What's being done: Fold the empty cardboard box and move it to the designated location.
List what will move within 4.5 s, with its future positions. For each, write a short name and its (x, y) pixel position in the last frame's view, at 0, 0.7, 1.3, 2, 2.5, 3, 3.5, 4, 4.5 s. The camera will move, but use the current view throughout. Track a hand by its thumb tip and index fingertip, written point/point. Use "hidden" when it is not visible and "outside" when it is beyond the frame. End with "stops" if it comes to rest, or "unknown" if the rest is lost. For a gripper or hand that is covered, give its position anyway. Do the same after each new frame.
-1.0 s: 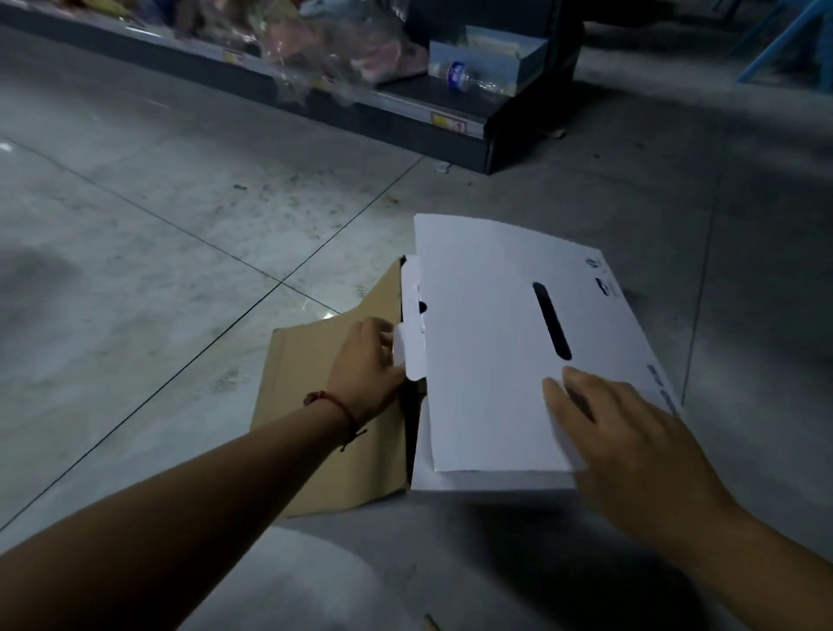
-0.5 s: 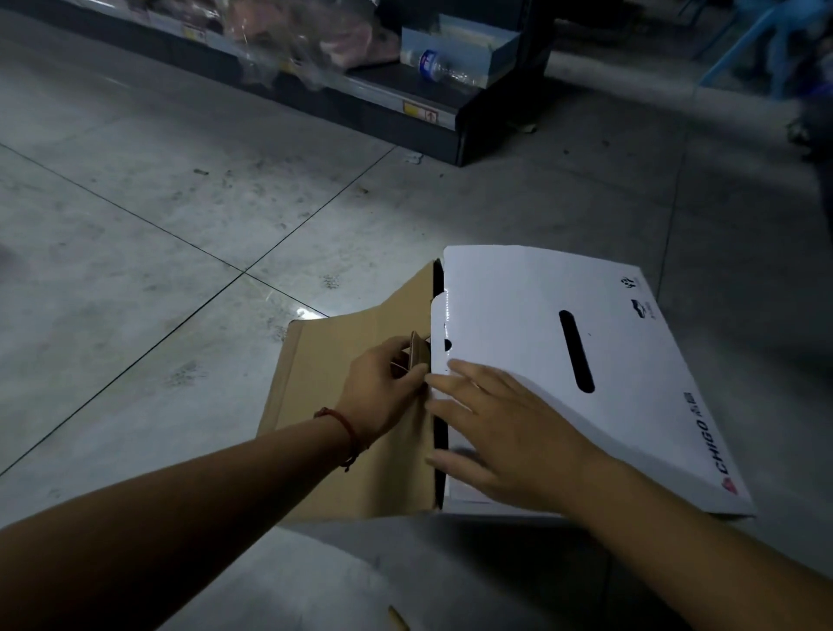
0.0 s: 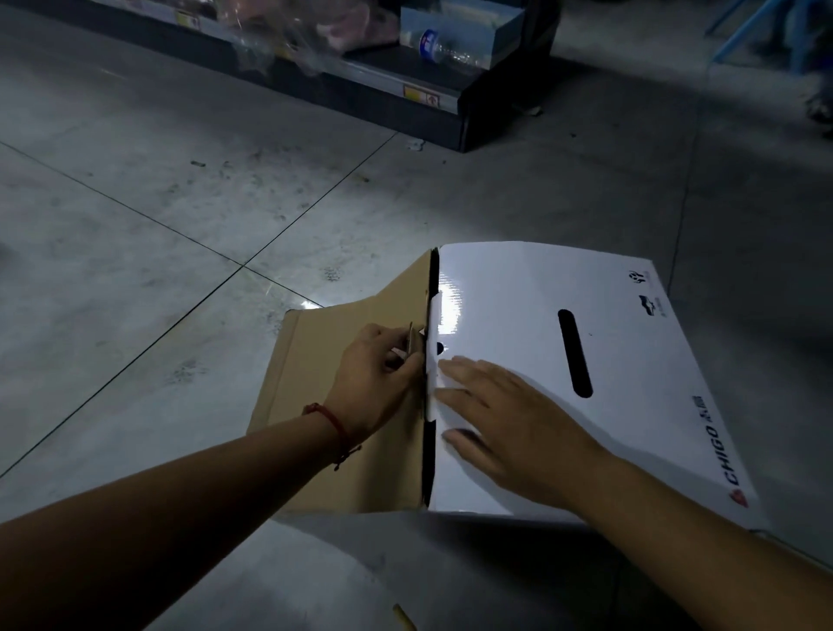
white CHIGO cardboard box: (534, 388) (527, 387) (514, 385) (513, 383) (486, 327) (526, 339) (521, 324) (512, 315) (517, 310)
left hand: (421, 350)/(426, 346) (424, 354)/(426, 345) (443, 353)/(438, 356) (333, 456)/(347, 496) (330, 286)/(330, 256) (445, 381)/(451, 346) (422, 327)/(395, 327) (432, 306)/(390, 333) (433, 307)/(384, 341)
right hand: (447, 434)/(441, 397) (510, 375)/(536, 331) (486, 376)/(508, 330) (466, 406)/(477, 392) (523, 323)/(513, 318) (660, 335)/(645, 361) (582, 356)/(648, 345) (588, 337)/(624, 362) (586, 340)/(625, 368)

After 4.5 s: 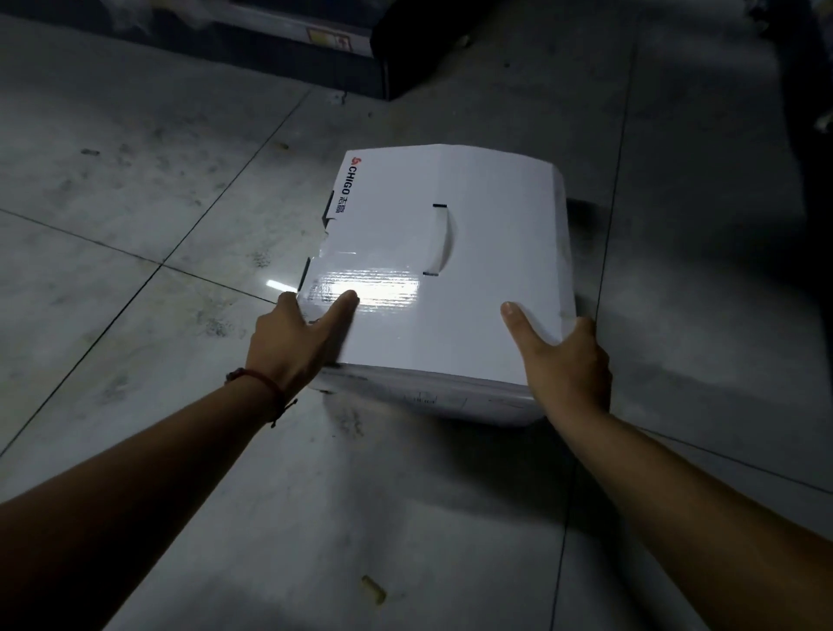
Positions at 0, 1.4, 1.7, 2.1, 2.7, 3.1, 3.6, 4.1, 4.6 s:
white CHIGO cardboard box: (439, 280) hidden hidden hidden hidden outside outside outside outside

